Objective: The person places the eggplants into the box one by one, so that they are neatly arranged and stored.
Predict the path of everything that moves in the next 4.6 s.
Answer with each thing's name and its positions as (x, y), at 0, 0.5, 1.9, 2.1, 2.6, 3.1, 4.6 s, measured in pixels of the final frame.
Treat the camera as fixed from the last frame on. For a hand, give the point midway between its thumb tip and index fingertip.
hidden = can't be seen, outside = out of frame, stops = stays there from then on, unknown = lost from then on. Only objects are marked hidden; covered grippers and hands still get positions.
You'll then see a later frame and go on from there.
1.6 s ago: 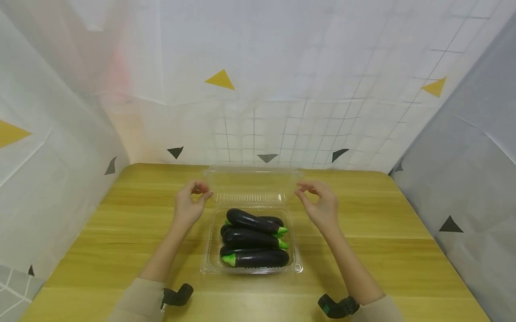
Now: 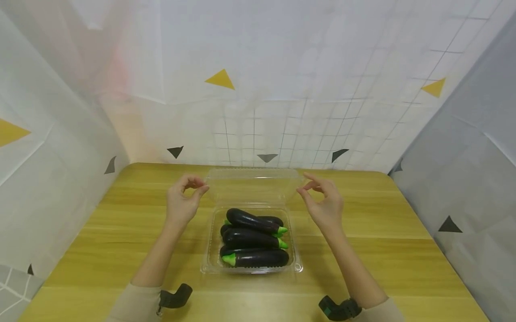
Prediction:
clear plastic box with hinged lid: (252, 221) (252, 222) (252, 225) (252, 227) (251, 234) stops
left hand: (211, 186) (211, 187) (208, 190) (207, 196) (206, 209) (208, 235) (213, 266)
right hand: (306, 183) (308, 183) (307, 194) (307, 199) (309, 213) (308, 235) (305, 273)

